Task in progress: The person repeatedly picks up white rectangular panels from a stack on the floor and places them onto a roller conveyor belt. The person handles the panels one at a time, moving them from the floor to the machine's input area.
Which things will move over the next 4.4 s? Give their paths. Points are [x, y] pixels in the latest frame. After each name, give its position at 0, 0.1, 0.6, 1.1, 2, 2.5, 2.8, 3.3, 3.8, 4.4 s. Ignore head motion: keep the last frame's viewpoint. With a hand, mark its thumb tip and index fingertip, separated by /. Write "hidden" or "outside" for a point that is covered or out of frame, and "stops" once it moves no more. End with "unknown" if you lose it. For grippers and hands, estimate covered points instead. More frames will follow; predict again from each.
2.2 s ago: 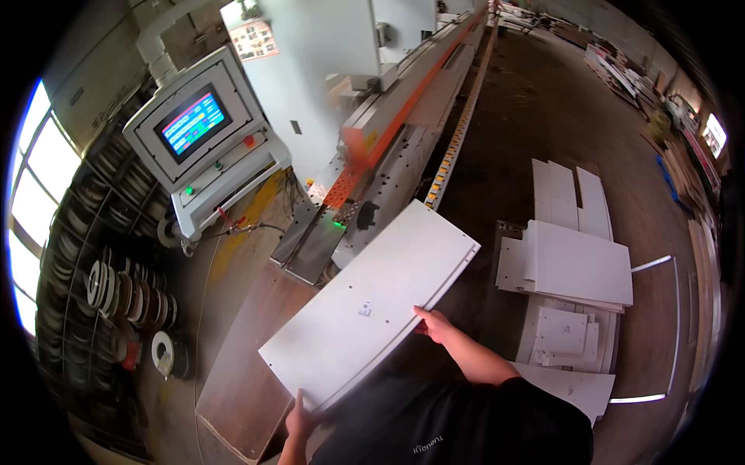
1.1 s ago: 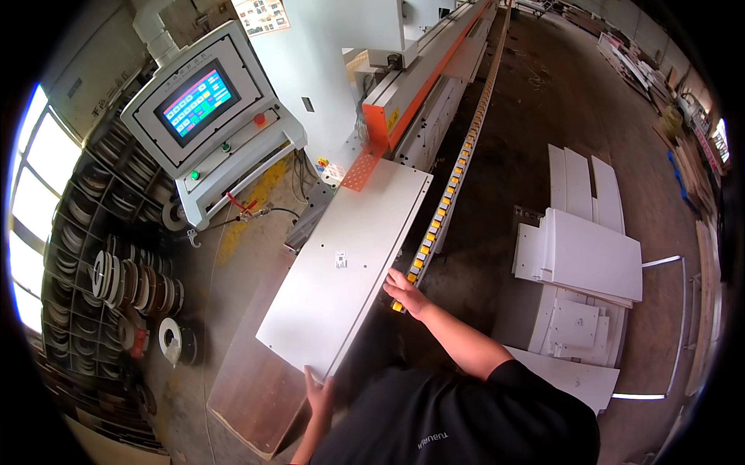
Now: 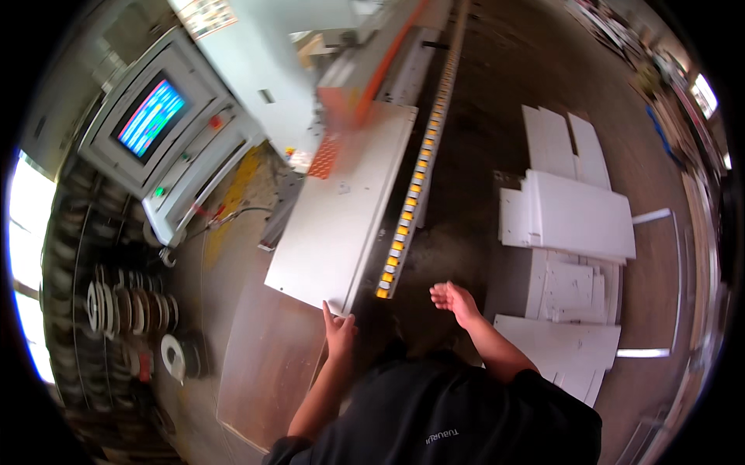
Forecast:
long white grooved panel: [343, 203] [354, 189] [366, 170] hidden hidden hidden hidden hidden hidden hidden
long white panel: [559, 344] [559, 344] [559, 344] [563, 343] [561, 353] [550, 344] [526, 316] [361, 297] [292, 314] [288, 297]
left hand: [352, 318]/[324, 305] [362, 318]/[333, 300] [380, 370]/[379, 363] [374, 364]/[373, 359] [441, 336]/[437, 333] [403, 315]/[404, 326] [336, 323]/[347, 332] [271, 397]/[285, 396] [283, 436]/[282, 439] [289, 433]/[288, 434]
right hand: [450, 282]/[437, 288] [471, 312]/[461, 318] [478, 370]/[474, 374] [495, 368]/[484, 367] [521, 383]/[511, 377] [528, 378]/[521, 377] [531, 347]/[524, 344] [417, 301]/[416, 305] [373, 281]/[375, 283] [362, 262]/[361, 256]

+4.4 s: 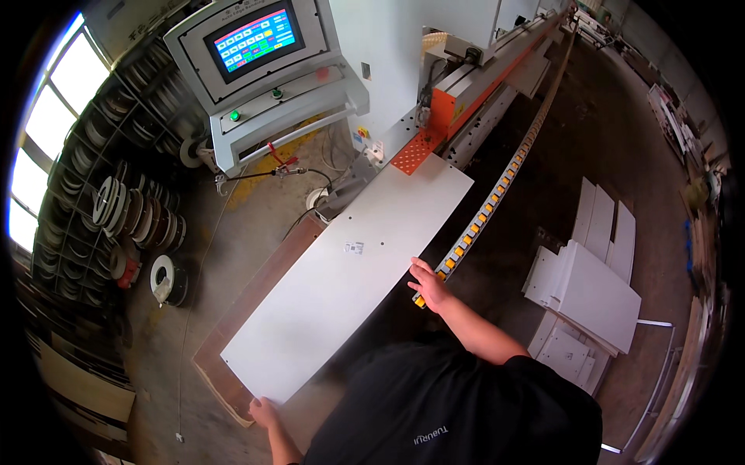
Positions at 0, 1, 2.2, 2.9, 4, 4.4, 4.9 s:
long white panel: [340, 273] [366, 246] [421, 195] [501, 183] [556, 138] [556, 138] hidden
small white drilled panel: [565, 355] [565, 355] [565, 355] [565, 355] [557, 357] [581, 313] [543, 246]
left hand: [261, 399]/[259, 399] [289, 381]/[283, 378] [370, 314]/[352, 288] [429, 286]/[427, 269] [460, 334]/[459, 325] [540, 323]/[534, 322] [502, 279]/[504, 276]
right hand: [416, 266]/[412, 259] [453, 222]/[441, 221] [466, 357]/[462, 359] [480, 373]/[478, 375] [539, 367]/[531, 366] [547, 338]/[547, 333] [520, 321]/[516, 318]

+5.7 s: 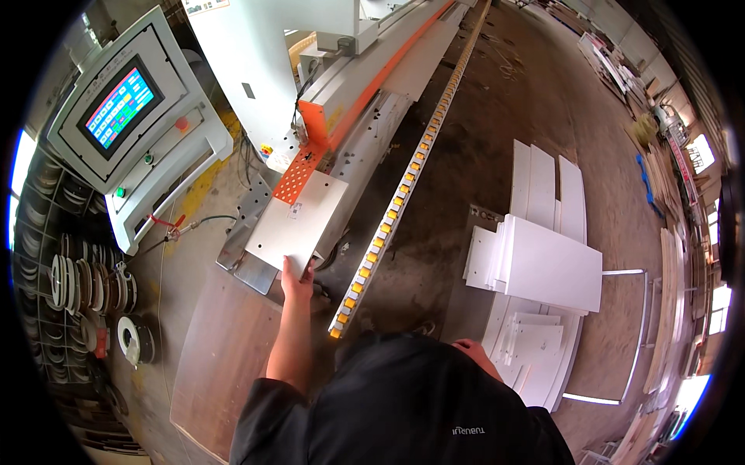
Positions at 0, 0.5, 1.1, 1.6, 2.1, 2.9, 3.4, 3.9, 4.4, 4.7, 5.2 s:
small white drilled panel: [297, 221] [297, 222] [306, 203] [325, 186] [357, 160] [357, 160] hidden hidden hidden hidden hidden
small white drilled panel: [537, 345] [537, 345] [537, 345] [537, 345] [537, 345] [537, 345] [537, 345] [529, 347] [530, 354] [520, 347] [464, 315]
left hand: [283, 257]/[294, 257] [311, 279]/[302, 279] [314, 253]/[305, 232] [319, 230]/[313, 210] [370, 241]/[373, 228] [345, 405]/[344, 405] [387, 357]/[389, 351] [384, 349]/[384, 344] [391, 337]/[390, 333] [408, 340]/[409, 335] [431, 348]/[438, 338]
right hand: [454, 345]/[456, 343] [450, 345]/[450, 344] [451, 346]/[450, 345] [447, 356]/[447, 356] [447, 374]/[445, 376] [464, 373]/[462, 380] [527, 359]/[525, 370] [534, 355]/[527, 363] [528, 370]/[524, 370] [514, 362]/[513, 355] [459, 331]/[461, 314]

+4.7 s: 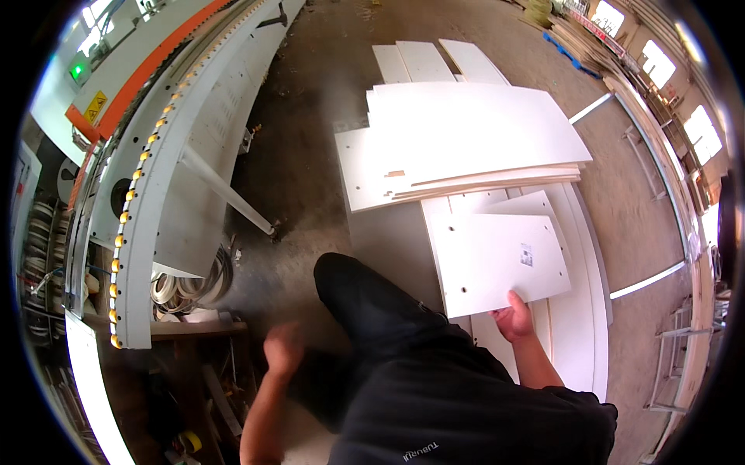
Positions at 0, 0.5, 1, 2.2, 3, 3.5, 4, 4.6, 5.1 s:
small white drilled panel: [503, 262] [269, 236] [133, 230] [92, 191] [140, 110] hidden hidden hidden hidden
small white drilled panel: [526, 206] [526, 206] [526, 206] [526, 206] [526, 206] [480, 273] [424, 277] [145, 215] [90, 250]
left hand: [300, 334]/[297, 325] [255, 333]/[248, 307] [104, 318]/[93, 298] [96, 243]/[93, 242] [141, 216]/[134, 181] [141, 218]/[134, 180] [142, 225]/[132, 189] [166, 334]/[150, 304] [106, 338]/[89, 316]
right hand: [510, 293]/[501, 282] [310, 280]/[310, 246] [157, 304]/[151, 291] [316, 295]/[314, 294] [457, 337]/[445, 346] [487, 314]/[477, 314] [469, 312]/[457, 296] [204, 225]/[204, 209] [95, 247]/[103, 250]

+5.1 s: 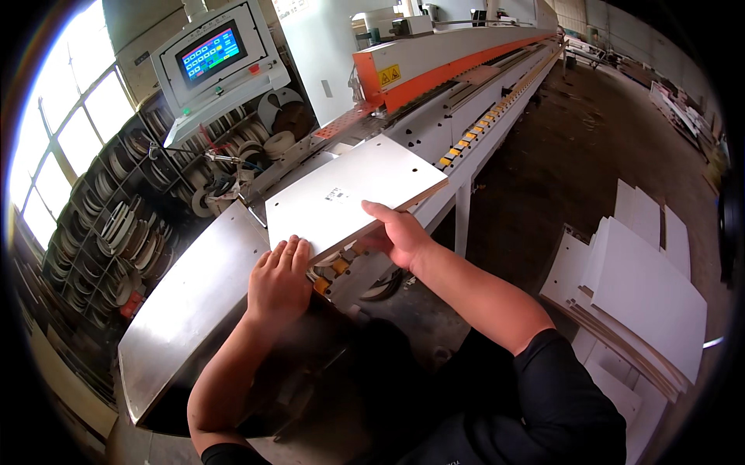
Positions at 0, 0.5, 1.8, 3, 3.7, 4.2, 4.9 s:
small white drilled panel: [349, 195] [340, 180] [425, 127] hidden hidden hidden hidden
small white drilled panel: [615, 393] [615, 393] [615, 393] [598, 422] [623, 310] [514, 243] [351, 168]
left hand: [299, 271]/[301, 242] [301, 237]/[302, 218] [406, 162]/[404, 144] [421, 178]/[421, 163] [514, 347]/[531, 335] [360, 251]/[368, 239] [298, 219]/[297, 201]
right hand: [368, 200]/[362, 206] [429, 267]/[418, 281] [538, 400]/[526, 404] [573, 451]/[569, 447] [556, 370]/[554, 356] [477, 352]/[475, 330] [484, 372]/[485, 363]

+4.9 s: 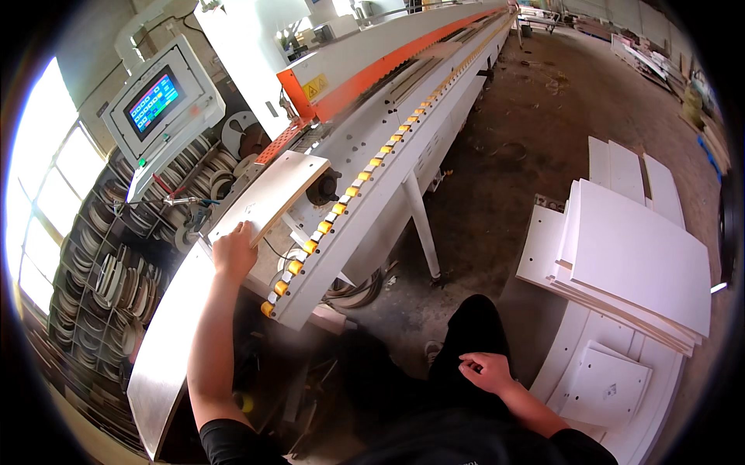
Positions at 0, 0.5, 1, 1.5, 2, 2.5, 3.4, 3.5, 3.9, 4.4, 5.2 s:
small white drilled panel: [270, 194] [285, 175] [328, 140] [350, 102] [350, 102] [350, 102] hidden hidden hidden hidden hidden
small white drilled panel: [607, 389] [607, 389] [607, 389] [609, 387] [607, 389] [592, 398] [447, 273] [420, 271] [297, 190] [267, 191] [316, 140]
left hand: [250, 247]/[246, 230] [267, 222]/[261, 213] [317, 178]/[308, 162] [371, 213]/[372, 178] [369, 215]/[372, 180] [372, 217]/[374, 188] [374, 307]/[383, 289] [340, 293]/[347, 278] [243, 250]/[242, 233] [254, 239]/[248, 225] [315, 177]/[303, 166]
right hand: [463, 367]/[464, 358] [461, 358]/[462, 352] [505, 365]/[506, 361] [608, 400]/[596, 411] [602, 412]/[594, 415] [590, 417]/[586, 409] [429, 332]/[430, 306] [410, 341]/[406, 312] [455, 352]/[458, 331] [464, 361]/[465, 350] [468, 351]/[470, 344]

